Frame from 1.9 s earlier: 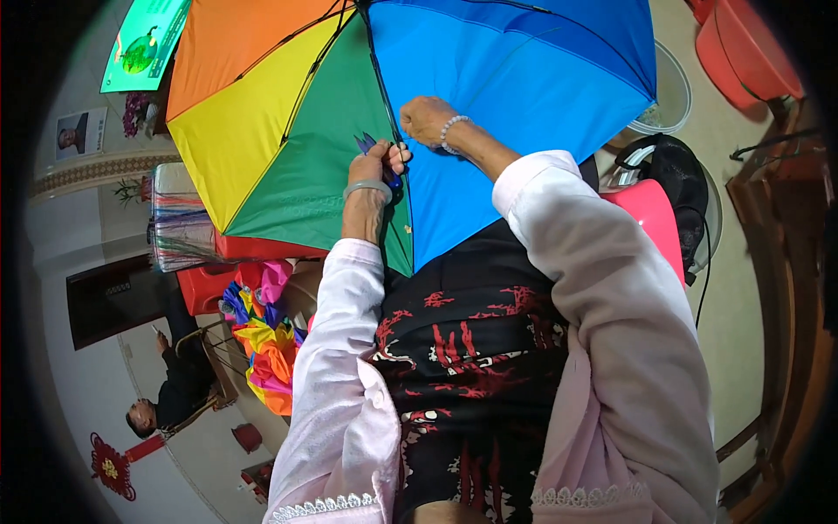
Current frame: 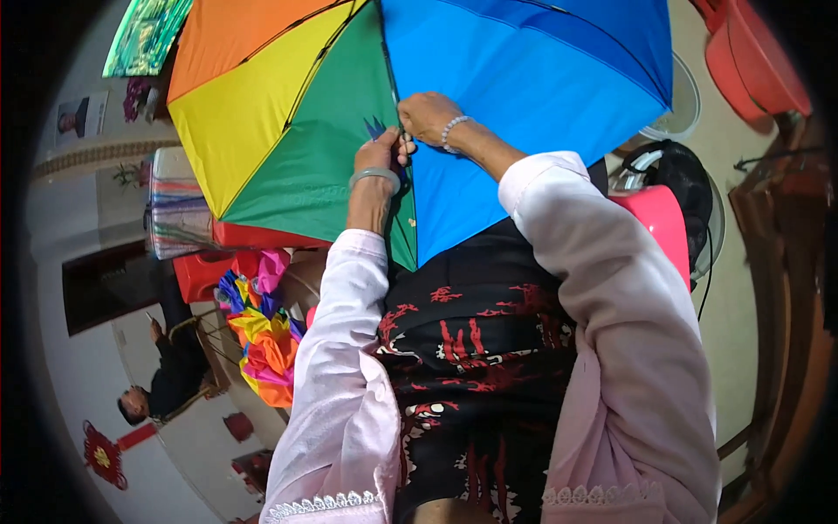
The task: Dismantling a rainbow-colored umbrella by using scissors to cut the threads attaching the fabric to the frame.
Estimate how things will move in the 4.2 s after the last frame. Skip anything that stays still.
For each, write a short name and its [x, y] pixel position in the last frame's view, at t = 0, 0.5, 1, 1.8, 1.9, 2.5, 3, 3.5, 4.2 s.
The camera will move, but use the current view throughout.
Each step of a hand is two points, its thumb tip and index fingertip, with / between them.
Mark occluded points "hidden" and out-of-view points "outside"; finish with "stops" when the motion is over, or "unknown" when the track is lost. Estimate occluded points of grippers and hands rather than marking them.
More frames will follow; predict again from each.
right hand: [407, 124]/[406, 123] [416, 115]/[418, 114] outside [420, 116]/[422, 115] [420, 119]/[423, 118] [415, 116]/[415, 113] [430, 125]/[428, 116] [428, 127]/[427, 118] [421, 113]/[428, 110]

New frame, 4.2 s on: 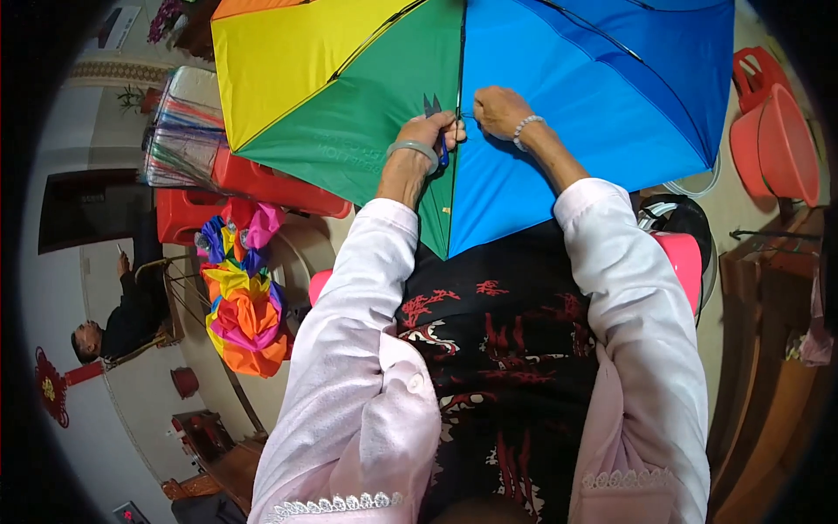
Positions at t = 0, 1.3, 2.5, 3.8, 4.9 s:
rainbow umbrella: [469, 79] [477, 46] [472, 33] [459, 20] [470, 36]
small blue scissors: [435, 115] [441, 89] [420, 71] [396, 71] [435, 77]
left hand: [449, 109]/[455, 118] [447, 103]/[439, 100] [435, 73]/[433, 81] [419, 66]/[423, 76] [444, 84]/[439, 82]
right hand: [476, 107]/[481, 106] outside [494, 48]/[497, 50] [447, 86]/[446, 83] outside

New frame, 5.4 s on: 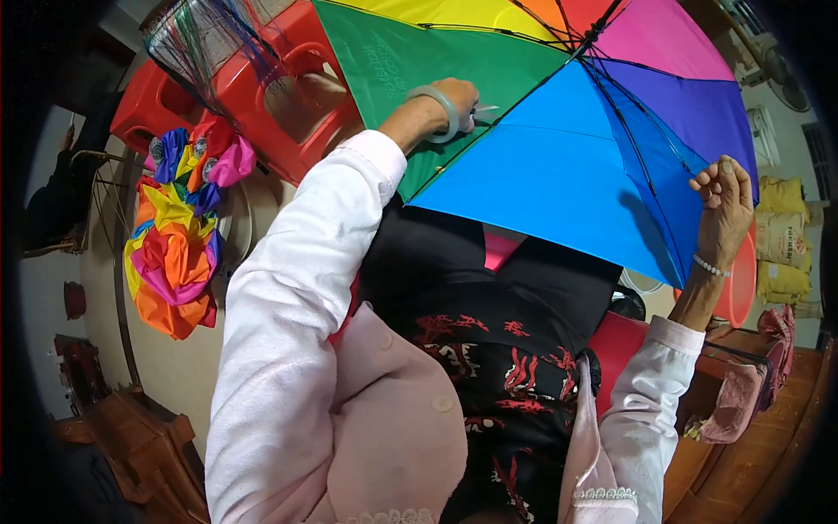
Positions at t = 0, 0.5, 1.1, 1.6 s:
rainbow umbrella: [550, 98] [549, 102] [558, 97] [562, 69]
small blue scissors: [483, 114] [489, 127] [405, 77] [501, 145]
left hand: [469, 122]/[465, 110] [476, 121]/[469, 122] [411, 88]/[400, 79] [502, 157]/[482, 140]
right hand: [730, 167]/[722, 157] [735, 183]/[726, 167] [765, 276]/[764, 272] [714, 239]/[712, 236]

